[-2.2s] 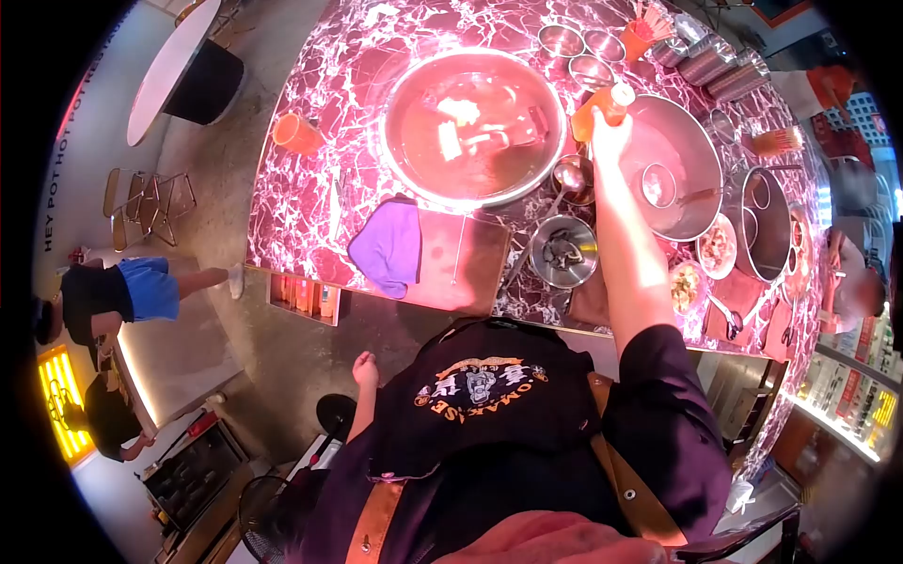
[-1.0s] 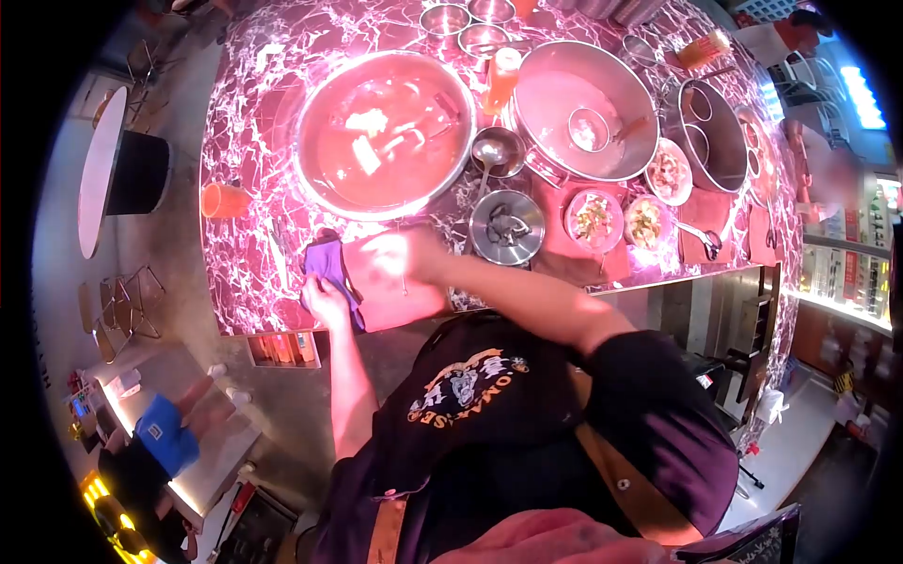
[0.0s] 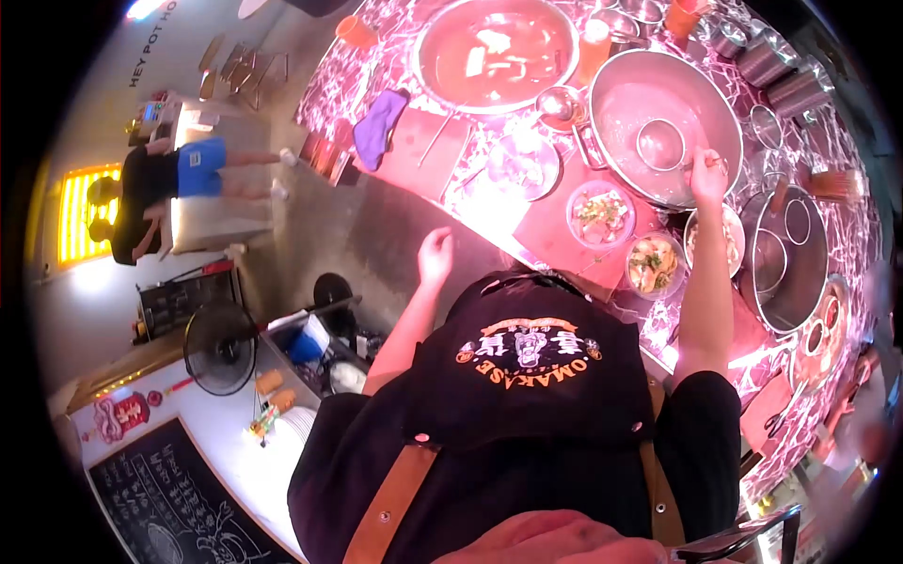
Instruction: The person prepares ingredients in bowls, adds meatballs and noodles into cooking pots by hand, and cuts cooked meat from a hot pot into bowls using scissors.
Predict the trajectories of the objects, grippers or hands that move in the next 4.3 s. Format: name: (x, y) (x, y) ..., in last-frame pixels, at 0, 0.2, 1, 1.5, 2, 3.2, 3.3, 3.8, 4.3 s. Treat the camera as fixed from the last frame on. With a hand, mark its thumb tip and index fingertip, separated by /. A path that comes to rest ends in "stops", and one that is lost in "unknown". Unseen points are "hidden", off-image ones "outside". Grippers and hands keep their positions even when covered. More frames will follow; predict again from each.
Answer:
cylindrical steel strainer with wooden handle: (660, 144) (655, 141) (677, 153) (676, 160) (665, 173) (652, 182) (650, 178) (661, 164) (682, 181)
left hand: (450, 237)/(448, 230) (481, 226)/(484, 220) (477, 218)/(481, 216) (481, 233)/(484, 230) (497, 229)/(501, 226) (483, 206)/(490, 206) (485, 205)/(491, 206) (489, 192)/(491, 198) (494, 187)/(495, 189)
right hand: (688, 146)/(688, 155) (688, 142)/(686, 154) (697, 198)/(695, 203) (699, 202)/(697, 211) (659, 253)/(661, 244) (589, 274)/(626, 264) (590, 273)/(625, 263) (602, 261)/(634, 247) (682, 220)/(678, 218)

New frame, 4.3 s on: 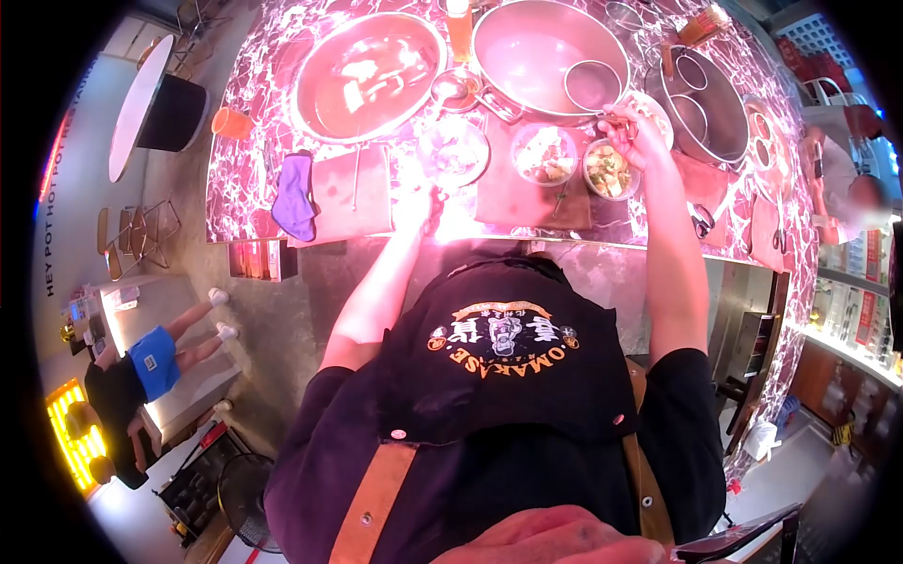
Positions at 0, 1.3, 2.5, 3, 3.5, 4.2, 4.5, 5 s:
small steel bowl: (453, 151) (465, 176) (525, 136) (515, 129) (538, 129) (467, 150) (454, 157) (455, 153)
thin metal spoon: (562, 196) (594, 218) (597, 179) (609, 179) (602, 178) (592, 182) stops
left hand: (434, 186)/(436, 188) (441, 202)/(441, 201) (500, 169)/(496, 172) (494, 163)/(493, 167) (513, 160)/(507, 154) (456, 178)/(455, 177) (447, 186)/(457, 185) (471, 194)/(479, 196)
right hand: (614, 111)/(609, 112) (609, 255)/(610, 254) (602, 187)/(599, 183) (625, 192)/(621, 187) (610, 188)/(605, 182) (605, 195)/(601, 190) (600, 186)/(596, 181) (607, 196)/(604, 191)

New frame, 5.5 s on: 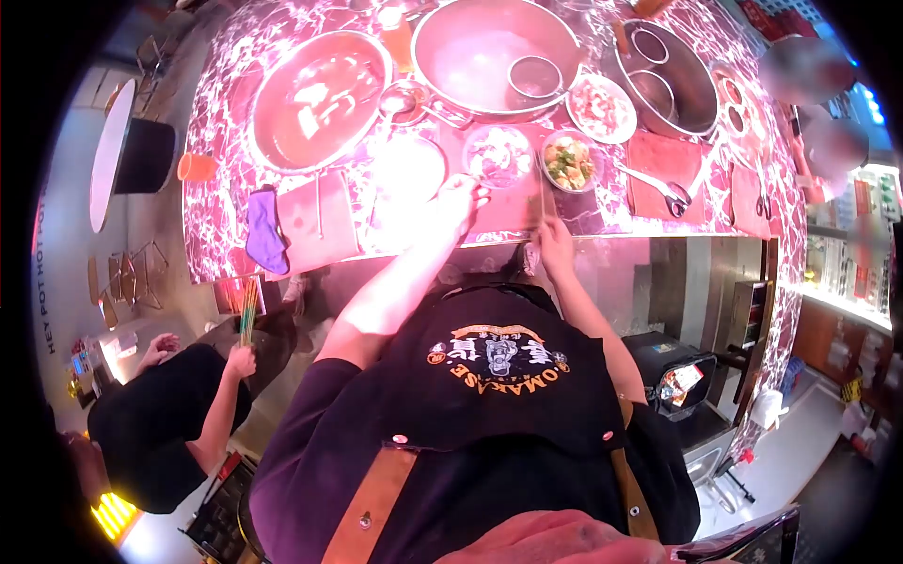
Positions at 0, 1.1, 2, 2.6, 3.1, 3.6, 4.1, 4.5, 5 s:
clear plastic bowl of meat and greens: (498, 155) (679, 175) (729, 177) stops
clear plastic bowl of yellow pieces and greens: (570, 161) (732, 188) (753, 186) stops
thin metal spoon: (542, 195) hidden hidden (734, 92) (753, 101) (752, 99) (761, 99) (784, 140) (788, 200)
left hand: (474, 179)/(475, 182) (664, 185)/(663, 190) (714, 200)/(711, 202) (696, 253)/(694, 254) (676, 289)/(675, 288) (683, 282)/(682, 282) (679, 288)/(677, 287) (660, 281)/(659, 281) (653, 270)/(653, 271)
right hand: (542, 226)/(540, 223) (741, 203)/(744, 207) (767, 188)/(768, 190) (740, 84)/(739, 84) (760, 102)/(756, 98) (760, 95)/(756, 95) (773, 99)/(768, 98) (801, 142)/(796, 139) (799, 207)/(797, 202)

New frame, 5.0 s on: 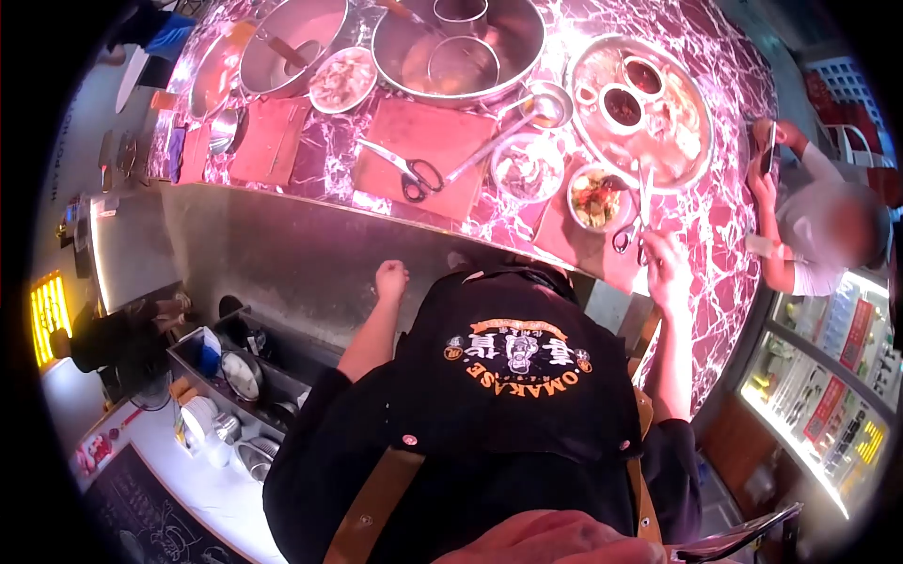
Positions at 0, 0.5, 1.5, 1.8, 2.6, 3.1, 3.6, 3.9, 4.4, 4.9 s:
thin metal spoon: (624, 220) (628, 115) (600, 148) hidden hidden hidden hidden hidden hidden hidden
long steel ladle: (508, 133) (511, 128) (523, 127) (575, 123) (669, 105) (680, 106) (693, 156) (668, 221) (666, 240) (675, 218)
left hand: (400, 260)/(403, 262) (469, 163)/(465, 157) (491, 173)/(489, 168) (550, 186)/(549, 174) (457, 244)/(462, 245) (425, 315)/(428, 314) (414, 285)/(417, 285) (394, 278)/(398, 278) (391, 285)/(394, 285) (407, 280)/(409, 280)
right hand: (652, 242)/(648, 230) (658, 140)/(654, 132) (618, 158)/(611, 161) (618, 170)/(616, 148) (704, 107)/(689, 105) (700, 105)/(690, 101) (728, 164)/(713, 160) (693, 230)/(681, 225) (676, 253)/(671, 244) (700, 231)/(688, 226)

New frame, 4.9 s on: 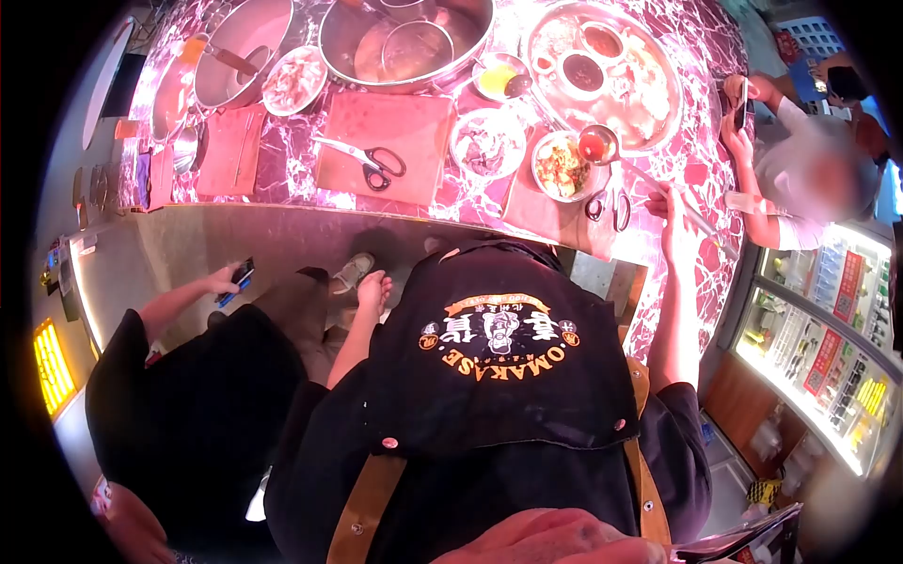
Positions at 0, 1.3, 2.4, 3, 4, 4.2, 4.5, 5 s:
long steel ladle: (648, 179) (655, 47) (599, 86) (499, 161) (640, 25) (644, 31) (653, 49) (592, 104)
left hand: (381, 272)/(384, 272) (402, 282)/(405, 280) (389, 274)/(393, 275) (380, 286)/(383, 285) (404, 290)/(407, 289) (403, 287)/(405, 285) (395, 285)/(398, 285) (388, 283)/(391, 282)
right hand: (674, 191)/(661, 186) (659, 55)/(645, 57) (659, 97)/(643, 95) (578, 183)/(566, 171) (634, 20)/(634, 35) (642, 32)/(637, 40) (658, 57)/(649, 58) (657, 107)/(641, 105)

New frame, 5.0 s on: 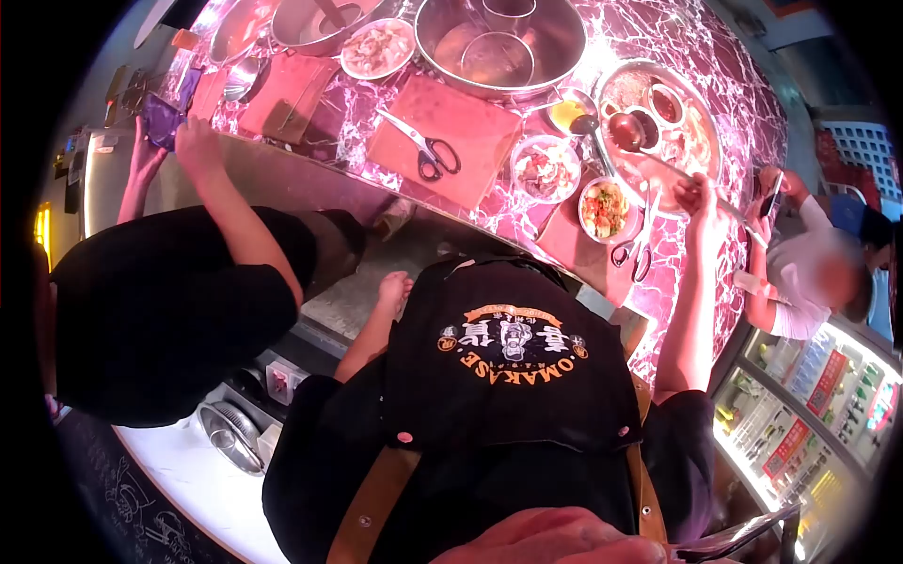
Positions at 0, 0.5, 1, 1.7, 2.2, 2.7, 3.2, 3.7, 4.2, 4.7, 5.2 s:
long steel ladle: (673, 168) (591, 209) (563, 119) hidden hidden hidden hidden (508, 104) stops
clear round plastic lid: hidden hidden hidden hidden hidden (171, 416) (157, 414) (275, 283) (424, 188) (550, 166) (554, 165)
clear round plastic lid: hidden hidden hidden hidden hidden (171, 416) (157, 414) (279, 283) (524, 313) (613, 207) (614, 204)
left hand: (404, 272)/(407, 272) (375, 276)/(378, 275) (365, 289)/(368, 288) (352, 358)/(357, 358) (170, 420)/(171, 419) (170, 416)/(170, 418) (146, 402)/(146, 402) (248, 281)/(251, 281) (407, 210)/(408, 199) (539, 204)/(546, 193) (550, 205)/(564, 185)
right hand: (708, 182)/(694, 176) (594, 252)/(590, 240) (547, 146)/(545, 132) (386, 214)/(388, 207) (284, 263)/(285, 261) (243, 297)/(248, 293) (206, 323)/(208, 315) (298, 270)/(304, 263) (534, 337)/(536, 332) (592, 226)/(601, 224) (596, 212)/(616, 192)

